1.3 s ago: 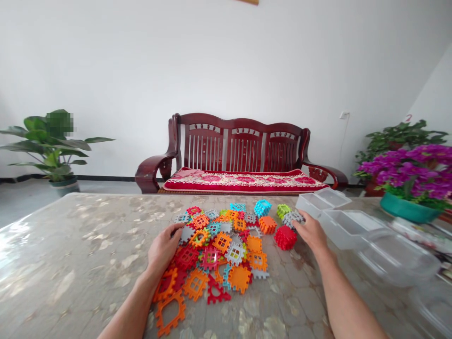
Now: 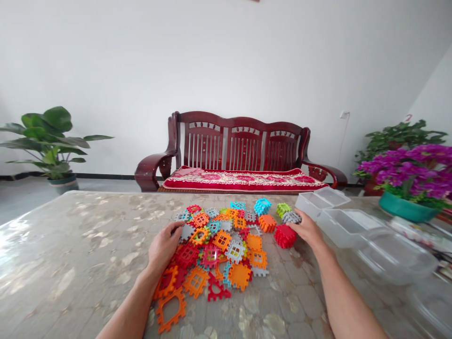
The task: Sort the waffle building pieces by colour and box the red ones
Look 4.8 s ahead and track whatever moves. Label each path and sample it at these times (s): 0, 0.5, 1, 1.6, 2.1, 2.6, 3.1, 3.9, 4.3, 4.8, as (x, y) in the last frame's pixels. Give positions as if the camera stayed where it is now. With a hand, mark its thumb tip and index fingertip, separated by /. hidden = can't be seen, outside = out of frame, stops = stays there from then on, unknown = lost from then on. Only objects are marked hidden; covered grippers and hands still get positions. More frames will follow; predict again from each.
grey window waffle piece: hidden hidden hidden (238, 237) (236, 240) (241, 233) (238, 236) (245, 234) (244, 237) (264, 213)
right hand: (288, 223)/(293, 210) (289, 224)/(293, 209) (301, 219)/(298, 203) (244, 236)/(241, 234) (245, 237)/(243, 241) (252, 233)/(246, 226) (237, 239)/(244, 227) (254, 239)/(249, 227) (246, 242)/(248, 228) (265, 219)/(272, 207)

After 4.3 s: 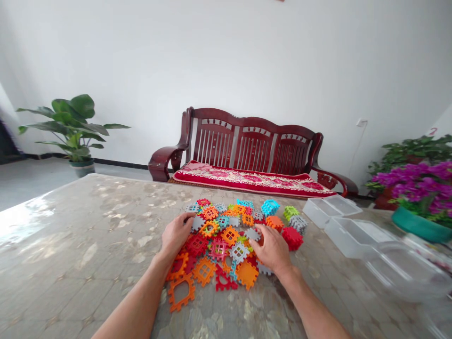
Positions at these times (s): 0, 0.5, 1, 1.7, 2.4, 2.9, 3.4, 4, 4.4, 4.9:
grey window waffle piece: (252, 234) (273, 214) (304, 219) (299, 221) stops
red window waffle piece: (219, 249) (219, 249) (219, 249) (219, 249) (219, 249) (219, 249) (219, 250) (222, 254) (243, 240) (242, 242)
right hand: (253, 239)/(256, 226) (274, 220)/(281, 208) (300, 220)/(308, 213) (276, 219)/(272, 215) (247, 243)/(244, 237) (223, 262)/(219, 241) (224, 261)/(222, 251) (225, 254)/(223, 255) (256, 244)/(241, 233) (242, 251)/(243, 232)

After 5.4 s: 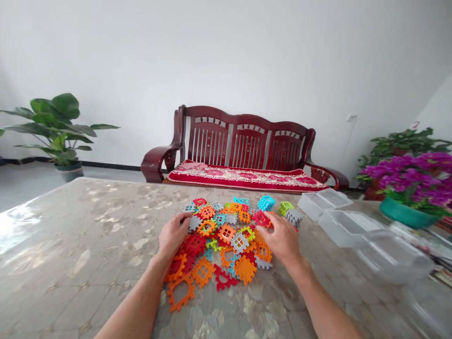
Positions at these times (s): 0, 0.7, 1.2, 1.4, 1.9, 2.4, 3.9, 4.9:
red window waffle piece: (262, 219) (291, 228) stops
solid orange waffle piece: (259, 238) (259, 238) (259, 238) (259, 238) (261, 238) (262, 236) (258, 239) (268, 222)
right hand: (260, 226)/(263, 213) (290, 228)/(295, 219) (269, 234)/(264, 228) (261, 245)/(255, 230) (257, 245)/(257, 227) (264, 234)/(257, 229) (263, 236)/(257, 237) (268, 225)/(266, 221)

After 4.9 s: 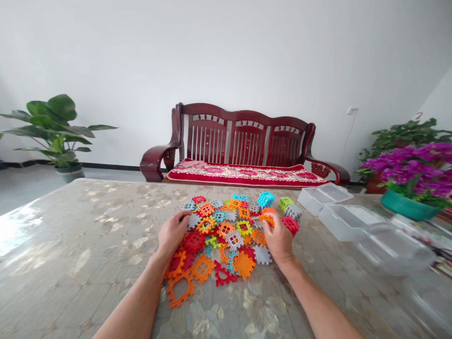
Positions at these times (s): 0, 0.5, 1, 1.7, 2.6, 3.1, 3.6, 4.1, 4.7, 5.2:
solid orange waffle piece: (267, 218) (255, 230) (255, 230) (273, 210) (270, 212) (270, 212) (270, 212) (270, 212) (270, 212) hidden
orange window waffle piece: (260, 247) (260, 247) (260, 247) (260, 247) (260, 247) (260, 247) (261, 241) (246, 225) (245, 226) (271, 209)
right hand: (267, 221)/(265, 217) (267, 236)/(254, 225) (254, 237)/(257, 223) (273, 212)/(279, 203) (262, 246)/(256, 231) (266, 223)/(263, 228) (261, 243)/(260, 233) (252, 227)/(250, 226) (249, 233)/(250, 221) (274, 213)/(277, 205)

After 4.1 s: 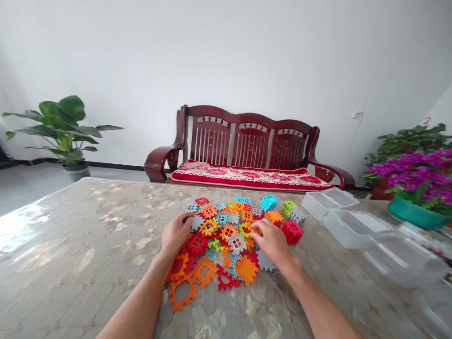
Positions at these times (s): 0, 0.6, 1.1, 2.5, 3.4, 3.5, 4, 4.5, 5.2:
orange window waffle piece: (250, 229) (248, 229) (275, 213) (274, 216) (274, 216) (274, 216) (274, 216) (274, 216) hidden
orange lattice waffle piece: hidden hidden hidden hidden (248, 230) (250, 227) (249, 228) (249, 229) (276, 213)
right hand: (255, 231)/(253, 229) (252, 237)/(253, 225) (277, 217)/(281, 208) (249, 250)/(249, 236) (258, 231)/(255, 229) (260, 228)/(256, 228) (253, 237)/(253, 222) (249, 237)/(251, 223) (277, 217)/(280, 209)

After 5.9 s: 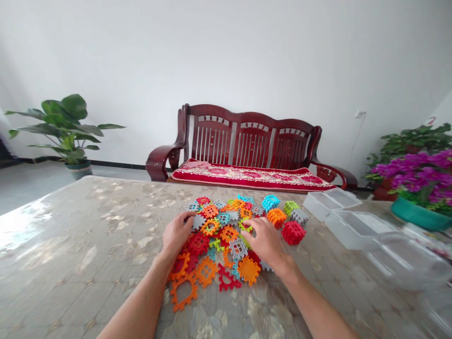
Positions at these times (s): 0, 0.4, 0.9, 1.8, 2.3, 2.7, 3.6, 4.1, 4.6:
orange four-pane waffle piece: (229, 234) (228, 234) (227, 240) (229, 245) (233, 248) (237, 242) (249, 231) (265, 215) (276, 215)
right hand: (244, 230)/(243, 224) (235, 234)/(232, 226) (236, 233)/(233, 226) (232, 246)/(229, 231) (232, 251)/(231, 235) (236, 245)/(232, 234) (249, 237)/(250, 224) (264, 219)/(267, 210) (276, 215)/(277, 208)

